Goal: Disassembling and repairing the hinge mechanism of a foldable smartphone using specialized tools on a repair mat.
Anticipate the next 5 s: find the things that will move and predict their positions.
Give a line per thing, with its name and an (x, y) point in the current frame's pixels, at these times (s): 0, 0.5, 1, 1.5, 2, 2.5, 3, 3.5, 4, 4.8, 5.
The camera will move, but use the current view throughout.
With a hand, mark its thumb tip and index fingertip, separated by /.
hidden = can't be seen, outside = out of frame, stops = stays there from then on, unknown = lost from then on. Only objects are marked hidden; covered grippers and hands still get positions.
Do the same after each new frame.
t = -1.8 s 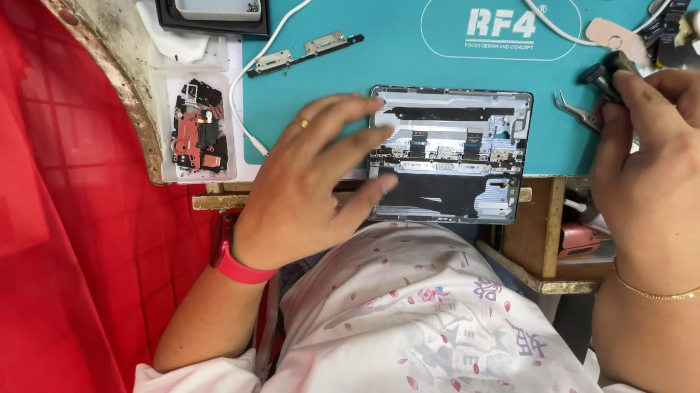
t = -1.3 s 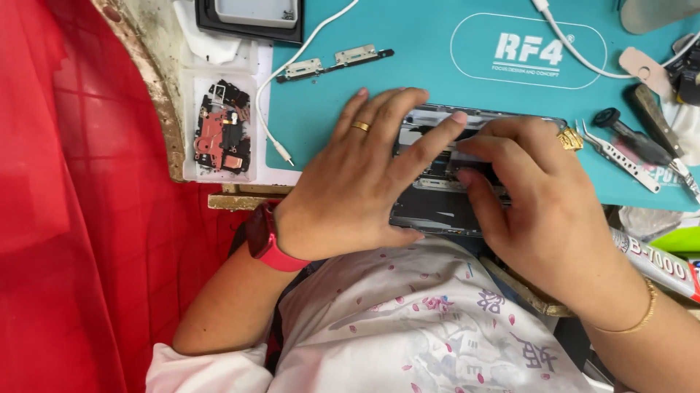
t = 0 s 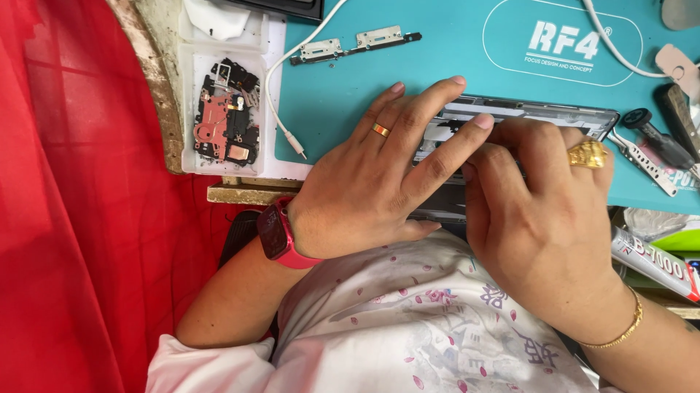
foldable smartphone frame: (492, 158) (495, 158) (497, 159) (495, 159) (490, 157) (487, 157) (486, 157) (525, 176) (632, 180) (647, 192) (640, 187)
left hand: (431, 236)/(480, 123) (433, 238)/(480, 123) (431, 238)/(480, 123) (433, 229)/(478, 122) (429, 230)/(483, 124) (442, 227)/(480, 122) (444, 224)/(480, 122) (439, 216)/(488, 159) (495, 221)/(509, 171) (496, 276)/(520, 253) (495, 273)/(519, 249)
right hand: (484, 154)/(483, 160) (484, 156)/(469, 149) (482, 161)/(473, 149) (499, 156)/(479, 155) (492, 158)/(474, 153) (489, 151)/(463, 142) (496, 166)/(463, 140) (612, 171)/(622, 129) (684, 220)/outside (502, 261)/(540, 246) (501, 258)/(539, 245)

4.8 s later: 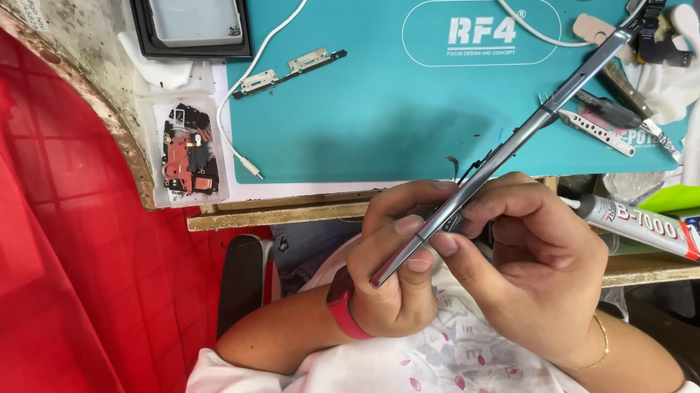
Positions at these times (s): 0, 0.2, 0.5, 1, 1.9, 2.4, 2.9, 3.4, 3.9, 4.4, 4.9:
foldable smartphone frame: (503, 155) (499, 152) (497, 150) (524, 173) (464, 182) (463, 187) (461, 181) (517, 150) (439, 174) (464, 148) (444, 159)
left hand: (412, 253)/(412, 227) (412, 250)/(409, 224) (412, 251)/(412, 220) (454, 268)/(447, 243) (382, 200)/(392, 158) (383, 197)/(395, 159) (378, 196)/(393, 160) (371, 252)/(386, 207) (409, 215)/(399, 166) (442, 284)/(403, 277) (409, 224)/(382, 111)
right hand: (441, 241)/(473, 222) (440, 239)/(473, 220) (445, 245)/(470, 208) (470, 225)/(477, 209) (510, 172)/(514, 153) (526, 177)/(507, 173) (507, 185)/(513, 175) (527, 228)/(526, 176) (493, 189)/(508, 131) (536, 110)/(515, 78) (525, 144)/(533, 119)

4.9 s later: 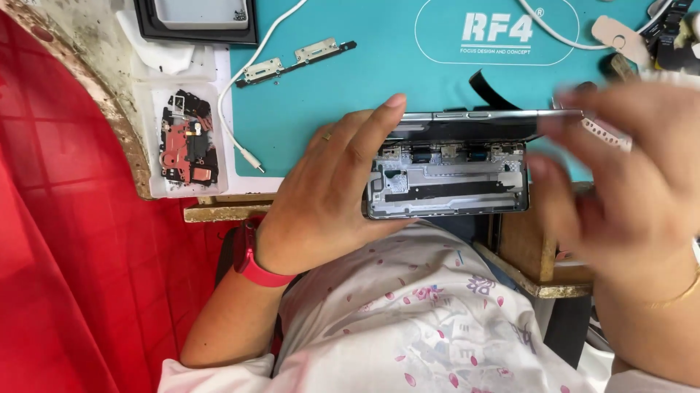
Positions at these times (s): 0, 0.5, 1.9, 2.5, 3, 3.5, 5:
left hand: (413, 224)/(394, 108) (419, 220)/(391, 115) (421, 220)/(402, 138) (416, 225)/(409, 172) (419, 223)/(409, 172) (417, 226)/(409, 171) (415, 225)/(404, 169)
right hand: (541, 149)/(551, 123) (428, 225)/(453, 198) (436, 224)/(464, 193) (478, 219)/(504, 197) (475, 217)/(495, 196) (482, 220)/(501, 192) (486, 207)/(490, 201)

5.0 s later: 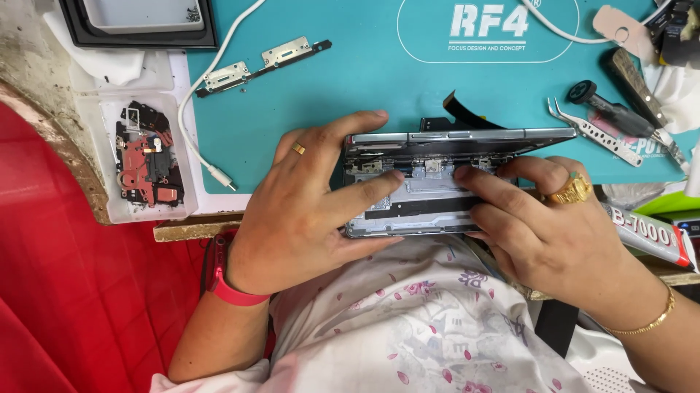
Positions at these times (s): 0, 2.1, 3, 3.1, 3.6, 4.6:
foldable smartphone frame: (443, 178) (430, 180) (430, 178) (429, 178) (425, 179) (424, 177)
black hinge strip with silver plates: (262, 66) hidden (425, 181) (419, 183) (402, 182) (383, 187)
left hand: (403, 239)/(390, 183) (393, 242)/(369, 168) (396, 239)/(363, 169) (396, 239)/(363, 169) (390, 238)/(364, 167) (386, 235)/(355, 187)
right hand: (479, 219)/(483, 214) (484, 249)/(444, 237) (461, 190)/(473, 180) (460, 195)/(457, 183) (420, 178)/(427, 177) (405, 174)/(400, 163)

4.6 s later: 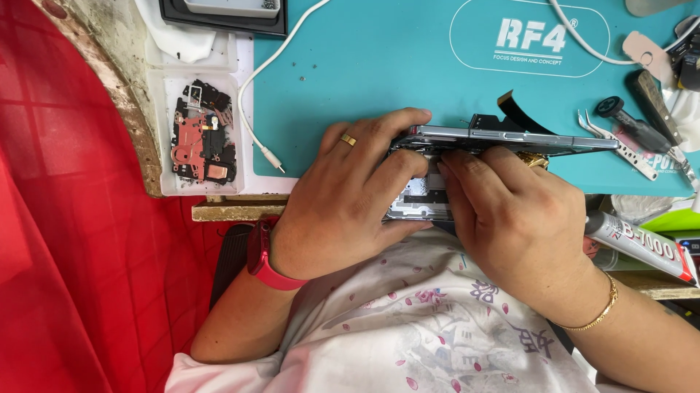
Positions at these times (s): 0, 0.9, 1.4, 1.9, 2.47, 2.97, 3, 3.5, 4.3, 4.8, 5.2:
black precision screwdriver: (643, 132) (643, 132) (643, 132) (643, 132) (643, 132) (643, 132) (643, 132) (639, 135) (409, 6) (345, 24) (323, 21)
black hinge strip with silver plates: (433, 178) (443, 171) (437, 169) (490, 168) (489, 167) (490, 168) (494, 168) (493, 168) (501, 174) stops
tiny screw: (314, 66) (314, 66) (314, 66) (314, 66) (314, 66) (314, 66) (314, 66) (314, 66) (314, 66) (317, 83) (301, 74)
left hand: (427, 226)/(413, 173) (430, 221)/(424, 172) (447, 215)/(442, 194) (489, 230)/(468, 170) (477, 224)/(483, 168) (474, 220)/(490, 165) (473, 220)/(490, 165) (469, 217)/(489, 165) (470, 210)/(480, 170) (486, 222)/(475, 173) (491, 230)/(476, 174)
right hand: (456, 166)/(450, 157) (449, 224)/(465, 193) (451, 219)/(459, 188) (489, 235)/(535, 182) (515, 207)/(503, 174) (523, 215)/(522, 179) (531, 221)/(538, 182) (652, 142)/(659, 126) (419, 15)/(403, 4) (359, 22)/(342, 11) (336, 15)/(310, 19)

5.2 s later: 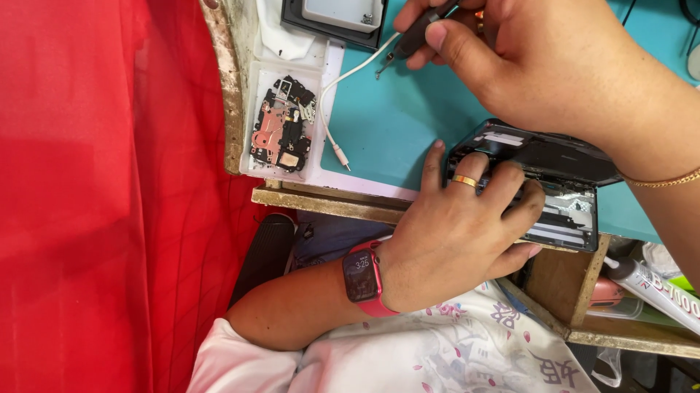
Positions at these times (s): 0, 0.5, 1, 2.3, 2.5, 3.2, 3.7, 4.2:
black precision screwdriver: (421, 31) (694, 216) (658, 227) (639, 204) (650, 203) (668, 207) (654, 210) outside
black hinge strip with silver plates: (550, 196) (549, 187) (550, 188) (544, 185) stops
left hand: (532, 247)/(528, 190) (539, 227)/(535, 185) (545, 230)/(535, 185) (526, 220)/(537, 179) (527, 220)/(535, 180) (529, 216)/(536, 179) (528, 218)/(535, 179) (534, 224)/(536, 177)
right hand: (435, 27)/(410, 27) outside (659, 235)/outside (643, 205)/(681, 182) (658, 200)/(695, 179) (669, 202)/outside (655, 205)/outside (688, 195)/outside

